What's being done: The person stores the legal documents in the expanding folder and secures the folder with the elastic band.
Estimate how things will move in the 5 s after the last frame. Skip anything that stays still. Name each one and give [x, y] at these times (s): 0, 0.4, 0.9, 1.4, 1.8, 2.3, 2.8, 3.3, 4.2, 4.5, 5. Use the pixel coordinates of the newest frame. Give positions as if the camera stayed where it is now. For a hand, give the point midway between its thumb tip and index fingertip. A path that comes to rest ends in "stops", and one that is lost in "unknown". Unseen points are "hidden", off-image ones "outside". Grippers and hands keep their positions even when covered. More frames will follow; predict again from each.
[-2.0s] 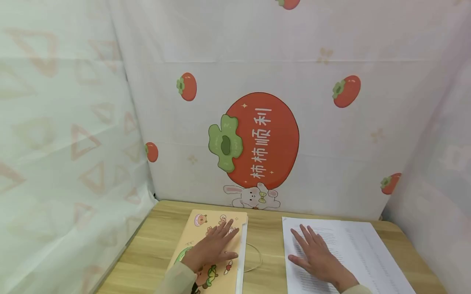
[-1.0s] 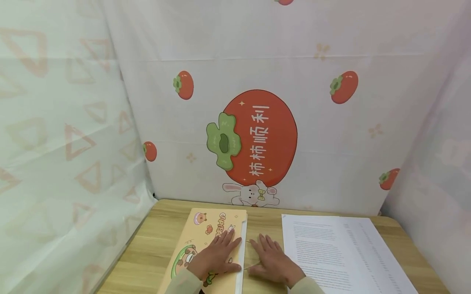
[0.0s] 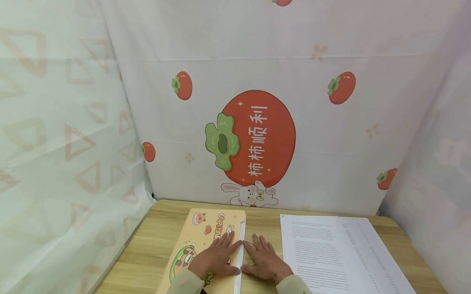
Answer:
left hand: [241, 258] [242, 258] [242, 258] [242, 260] [241, 261] [240, 259] [237, 260] [233, 254] [222, 232] [216, 228] [206, 223]

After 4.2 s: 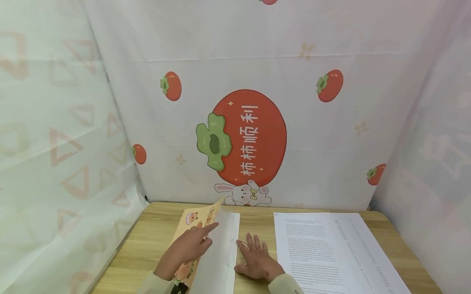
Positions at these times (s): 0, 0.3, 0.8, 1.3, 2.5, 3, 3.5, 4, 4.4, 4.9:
white printed document: [313, 254] [313, 254] [313, 254] [313, 254] [313, 254] [313, 254] [312, 254] [311, 253] [308, 253] [304, 253]
left hand: [215, 233] [209, 228] [198, 224] [196, 222] stops

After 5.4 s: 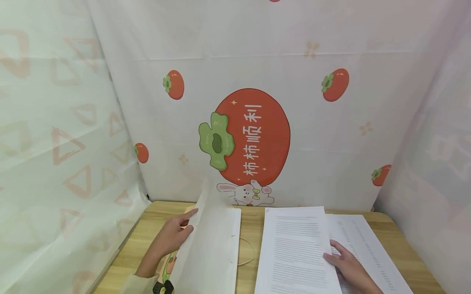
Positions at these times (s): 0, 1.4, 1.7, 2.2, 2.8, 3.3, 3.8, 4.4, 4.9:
white printed document: [296, 251] [267, 252] [265, 253] [263, 253] [260, 252] [254, 250] [250, 250] [248, 250] [245, 252]
right hand: [326, 249] [294, 248] [291, 249] [289, 247] [286, 244] [280, 244] [276, 244] [273, 244] [271, 248]

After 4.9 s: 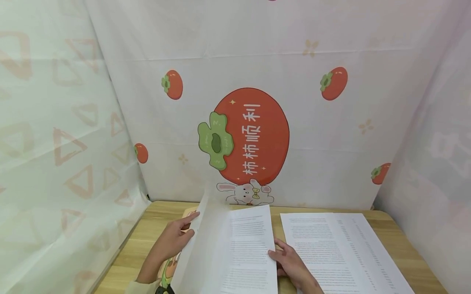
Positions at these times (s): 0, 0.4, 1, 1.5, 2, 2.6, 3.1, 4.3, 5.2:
white printed document: [244, 252] [240, 252] [238, 256] [231, 254] [222, 254] [216, 254] [211, 254] stops
right hand: [270, 247] [263, 246] [266, 251] [260, 250] [249, 249] [241, 249] [234, 251] [230, 255] [231, 263]

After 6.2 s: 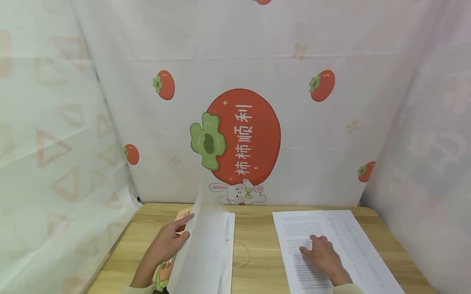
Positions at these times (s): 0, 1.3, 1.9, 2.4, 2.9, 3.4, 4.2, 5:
white printed document: [315, 252] [315, 252] [315, 251] [314, 250] [313, 250] [310, 249] [296, 245] [274, 244]
right hand: [308, 247] [332, 257] [336, 254] [340, 253] [345, 252] [340, 246] [326, 246] [302, 245]

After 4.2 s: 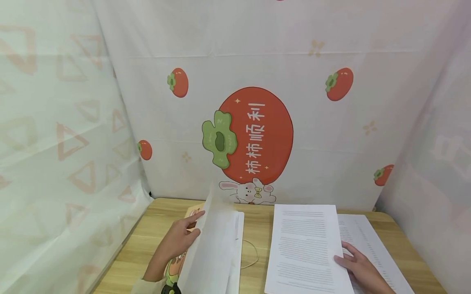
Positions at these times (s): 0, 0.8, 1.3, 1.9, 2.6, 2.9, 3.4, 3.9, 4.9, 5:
white printed document: [306, 248] [284, 246] [276, 245] [270, 243] [266, 241] [262, 243] [256, 245] [251, 248] [240, 250] [240, 250]
right hand: [338, 251] [312, 248] [304, 247] [298, 246] [294, 243] [290, 245] [283, 246] [277, 248] [265, 249] [264, 248]

